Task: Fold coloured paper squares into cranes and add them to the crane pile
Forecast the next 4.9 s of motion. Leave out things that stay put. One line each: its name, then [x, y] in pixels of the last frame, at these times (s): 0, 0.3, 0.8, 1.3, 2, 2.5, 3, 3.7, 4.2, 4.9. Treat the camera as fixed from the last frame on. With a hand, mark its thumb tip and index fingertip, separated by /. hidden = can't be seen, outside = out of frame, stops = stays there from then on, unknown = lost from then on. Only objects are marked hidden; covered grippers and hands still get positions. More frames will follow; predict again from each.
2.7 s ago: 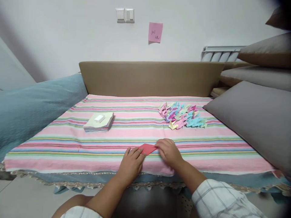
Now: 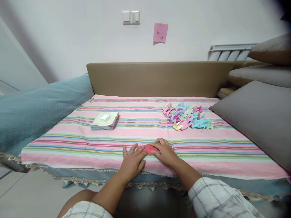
left hand: [143, 161]/[149, 153] [143, 161]/[148, 153] [145, 160]/[149, 153] [149, 155]/[148, 153] [148, 151]/[145, 154] [148, 151]/[145, 153] [147, 151]/[145, 153] [145, 154]/[150, 155] [149, 158]/[150, 157] [149, 158]/[152, 153]
right hand: [152, 152]/[150, 144] [158, 148]/[154, 145] [158, 150]/[153, 149] [152, 153]/[152, 153] [153, 150]/[154, 153] [154, 151]/[154, 152] [153, 151]/[150, 151] [153, 151]/[150, 151] [153, 150]/[150, 151] [157, 149]/[151, 148]

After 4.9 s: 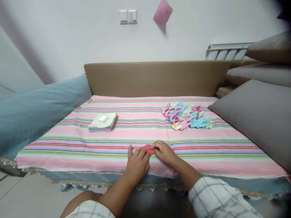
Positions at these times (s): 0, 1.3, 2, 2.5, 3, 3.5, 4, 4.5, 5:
left hand: [148, 160]/[151, 154] [156, 164]/[151, 150] [147, 156]/[151, 149] [146, 157]/[151, 150] [149, 155]/[148, 156] [148, 152]/[147, 156] [146, 152]/[148, 153] [147, 151]/[151, 152] [145, 153]/[152, 153]
right hand: [156, 150]/[150, 149] [157, 152]/[152, 151] [151, 155]/[151, 156] [151, 156]/[152, 156] [152, 154]/[152, 155] [153, 152]/[152, 155] [153, 151]/[151, 151] [158, 150]/[151, 151] [157, 152]/[150, 155]

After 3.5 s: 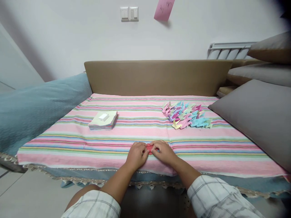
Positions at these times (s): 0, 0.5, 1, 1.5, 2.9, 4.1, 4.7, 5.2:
right hand: [152, 150]/[152, 153] [153, 150]/[151, 149] [158, 149]/[151, 150] [157, 151]/[150, 153] [150, 146]/[151, 147] [152, 151]/[150, 150] [153, 151]/[152, 152] [153, 152]/[152, 153]

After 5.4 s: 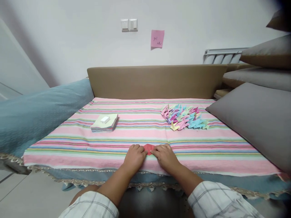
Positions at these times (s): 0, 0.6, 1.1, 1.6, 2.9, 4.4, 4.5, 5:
red origami paper: [149, 149] [149, 148] [152, 147] [151, 149] [150, 147] [154, 150] stops
left hand: [145, 154]/[146, 155] [144, 159]/[146, 155] [144, 161]/[150, 150] [145, 166]/[149, 151] [148, 150]/[148, 146] [151, 151]/[153, 150] [151, 151]/[153, 150] [152, 153]/[151, 155]
right hand: [154, 154]/[150, 153] [158, 158]/[151, 151] [159, 162]/[152, 150] [156, 155]/[152, 144] [153, 149]/[150, 148] [156, 155]/[155, 153] [156, 155]/[155, 153] [156, 152]/[157, 154]

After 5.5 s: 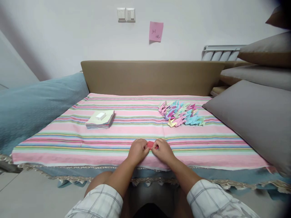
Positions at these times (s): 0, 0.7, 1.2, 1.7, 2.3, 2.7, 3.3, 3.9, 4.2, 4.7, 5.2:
right hand: [154, 148]/[154, 149] [153, 143]/[151, 142] [151, 142]/[149, 142] [151, 144]/[149, 144] [154, 145]/[149, 144] [156, 142]/[152, 141] [152, 144]/[151, 145] [152, 147]/[152, 149] [151, 148]/[151, 149] [152, 149]/[150, 150] [153, 150]/[149, 150]

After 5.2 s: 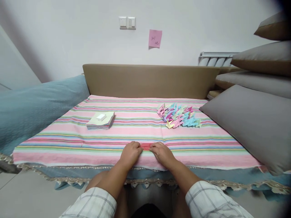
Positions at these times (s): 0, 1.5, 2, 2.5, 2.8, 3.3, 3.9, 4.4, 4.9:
red origami paper: [146, 147] [147, 146] [147, 145] [147, 148] [147, 148] [147, 150] [149, 153] [147, 148] [147, 150]
left hand: [141, 149]/[141, 151] [145, 148]/[146, 148] [146, 144]/[146, 141] [147, 145]/[147, 147] [147, 144]/[147, 147] [148, 146]/[147, 151] [150, 150]/[148, 152] [146, 145]/[142, 146] [147, 148]/[149, 146]
right hand: [151, 150]/[147, 150] [148, 150]/[148, 148] [149, 141]/[145, 143] [147, 144]/[146, 144] [148, 144]/[145, 144] [148, 144]/[146, 144] [147, 143]/[147, 147] [148, 143]/[150, 138] [148, 146]/[146, 146]

